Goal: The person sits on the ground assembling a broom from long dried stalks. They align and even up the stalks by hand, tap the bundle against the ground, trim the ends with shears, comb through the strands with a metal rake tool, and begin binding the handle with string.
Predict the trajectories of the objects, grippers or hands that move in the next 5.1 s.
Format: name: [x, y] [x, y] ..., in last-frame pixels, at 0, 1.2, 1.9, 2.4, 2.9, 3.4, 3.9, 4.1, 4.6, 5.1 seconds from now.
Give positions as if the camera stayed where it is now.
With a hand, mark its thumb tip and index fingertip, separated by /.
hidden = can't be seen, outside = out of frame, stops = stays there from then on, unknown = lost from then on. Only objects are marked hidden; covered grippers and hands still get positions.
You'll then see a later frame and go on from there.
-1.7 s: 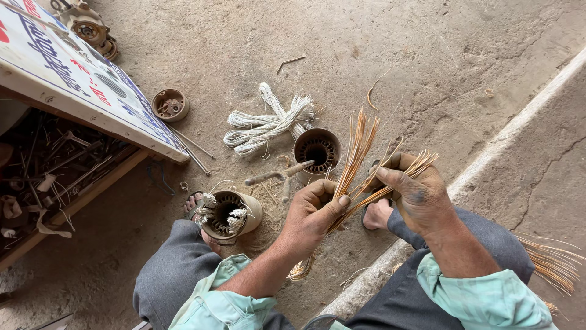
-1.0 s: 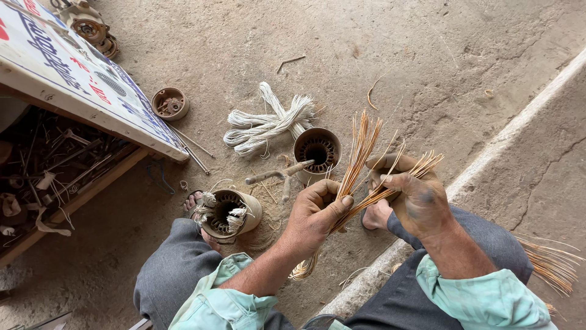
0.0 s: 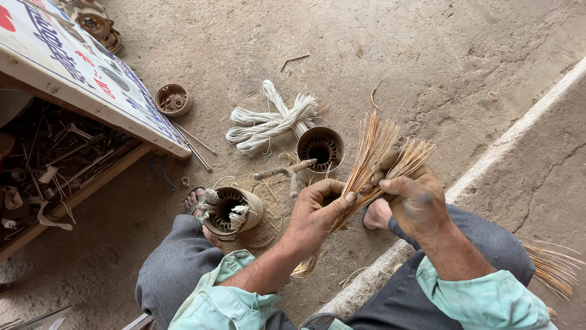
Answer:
bent bundle of copper-colored strands: [358, 194] [394, 215] [397, 221] [399, 219] [398, 220] [400, 220] [394, 217] stops
left hand: [353, 195]/[355, 196] [385, 214]/[387, 211] [390, 214]/[391, 214] [390, 209]/[389, 210] [393, 211]/[392, 208] [395, 218]/[398, 211] [387, 215]/[389, 208] [381, 213]/[383, 206] [385, 217]/[386, 210] [384, 212]/[382, 207]
right hand: [388, 183]/[385, 165] [433, 194]/[422, 185] [431, 191]/[424, 182] [443, 192]/[432, 180] [430, 192]/[427, 186] [428, 186]/[418, 180] [419, 188]/[413, 180] [424, 190]/[419, 184] [417, 191]/[411, 183] [418, 187]/[418, 183]

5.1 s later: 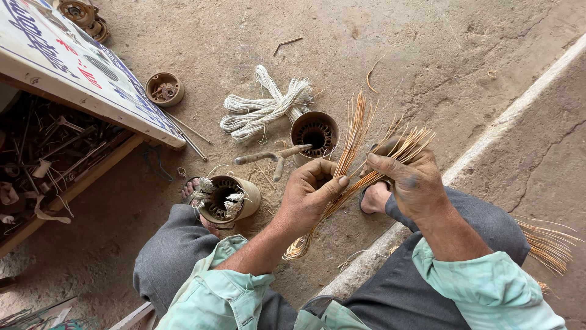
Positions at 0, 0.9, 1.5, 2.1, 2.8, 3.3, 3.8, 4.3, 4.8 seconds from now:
bent bundle of copper-colored strands: [353, 184] [358, 185] [357, 184] [360, 184] [364, 182] [364, 182] [364, 182] [359, 189] [364, 185]
left hand: [345, 180]/[345, 177] [354, 184]/[353, 180] [349, 178]/[351, 175] [352, 178]/[352, 175] [357, 177]/[357, 173] [357, 177]/[356, 173] [352, 181]/[352, 181] [349, 188]/[348, 187] [353, 186]/[354, 183]
right hand: [374, 159]/[375, 155] [375, 157]/[373, 150] [386, 155]/[380, 147] [398, 147]/[387, 148] [389, 165]/[387, 155] [393, 163]/[389, 156] [379, 168]/[382, 158] [375, 170]/[367, 149] [380, 159]/[378, 151]

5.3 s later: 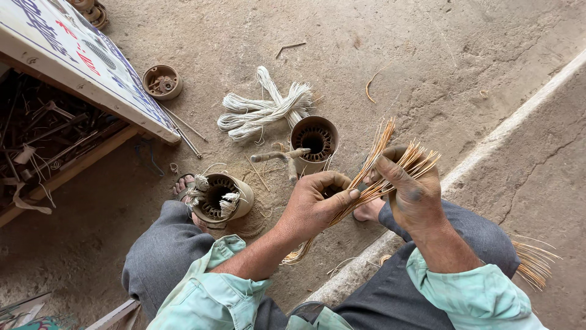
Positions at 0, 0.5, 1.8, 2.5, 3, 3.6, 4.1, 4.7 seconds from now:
left hand: [356, 193]/[354, 194] [358, 195]/[357, 190] [353, 187]/[351, 186] [355, 183]/[351, 182] [352, 178]/[350, 177] [359, 184]/[357, 185] [356, 185]/[349, 184] [354, 179]/[349, 177]
right hand: [382, 162]/[381, 157] [379, 166]/[378, 162] [383, 175]/[377, 163] [382, 177]/[377, 169] [382, 175]/[372, 165] [375, 174]/[373, 160] [375, 173]/[373, 166] [379, 174]/[374, 159]

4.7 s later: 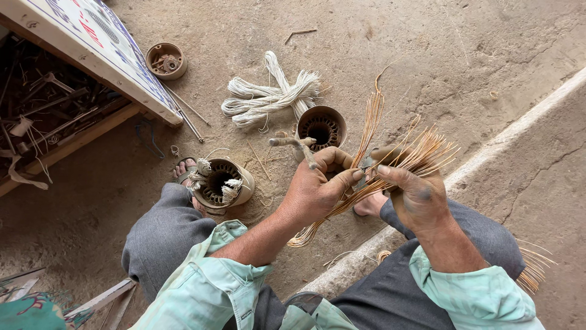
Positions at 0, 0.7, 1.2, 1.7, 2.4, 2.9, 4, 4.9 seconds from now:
left hand: [360, 174]/[354, 170] [363, 181]/[359, 180] [357, 171]/[352, 170] [356, 169]/[354, 168] [362, 175]/[360, 174] [364, 179]/[365, 177] [359, 173]/[357, 174] [366, 173]/[364, 172]
right hand: [385, 170]/[381, 154] [382, 169]/[381, 161] [378, 168]/[377, 157] [385, 174]/[383, 164] [385, 166]/[385, 161] [384, 167]/[381, 159] [382, 168]/[376, 162] [394, 167]/[391, 161]

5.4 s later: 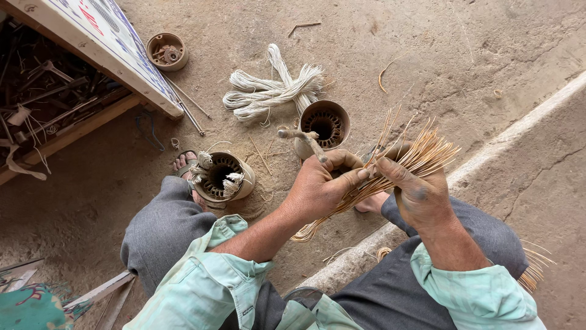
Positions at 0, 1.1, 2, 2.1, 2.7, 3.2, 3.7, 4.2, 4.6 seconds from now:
bent bundle of copper-colored strands: [374, 185] [378, 187] [377, 192] [377, 189] [423, 161] [395, 114] [432, 122] outside [578, 210]
left hand: [365, 174]/[363, 174] [373, 181]/[370, 180] [372, 184]/[371, 181] [370, 183]/[368, 180] [363, 198]/[359, 184] [354, 171]/[354, 161] [333, 184]/[334, 142] [306, 195]/[303, 175] [266, 221]/[268, 203]
right hand: [387, 164]/[385, 156] [395, 173]/[387, 154] [364, 192]/[371, 168] [371, 178]/[374, 163] [496, 114]/[495, 111] [370, 151]/[354, 154] [442, 115]/[409, 120] outside [568, 198]/outside

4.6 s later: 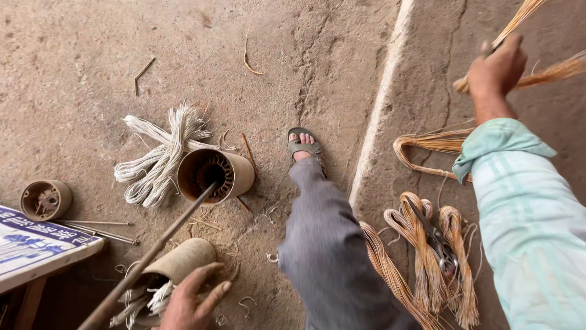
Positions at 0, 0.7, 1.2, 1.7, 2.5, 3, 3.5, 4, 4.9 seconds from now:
bent bundle of copper-colored strands: [499, 50] [412, 98] stops
bent bundle of copper-colored strands: [440, 142] [440, 142] [444, 140] [439, 88] [171, 296] [133, 311] [101, 316] [106, 320] [171, 319]
left hand: [230, 285]/[225, 262] [251, 287]/[243, 263] [256, 277]/[247, 253] [263, 277]/[251, 246] [259, 200]/[264, 186] [234, 196]/[248, 186] [221, 201]/[232, 185] [226, 213]/[226, 198] [266, 253]/[260, 230]
right hand: [486, 42]/[505, 36] [410, 104]/[425, 111] [386, 149]/[397, 147] [441, 60]/[441, 68] [293, 252]/[285, 251] [314, 313]/[259, 262] [261, 239]/[260, 244] [257, 233]/[252, 228] [273, 214]/[266, 206]

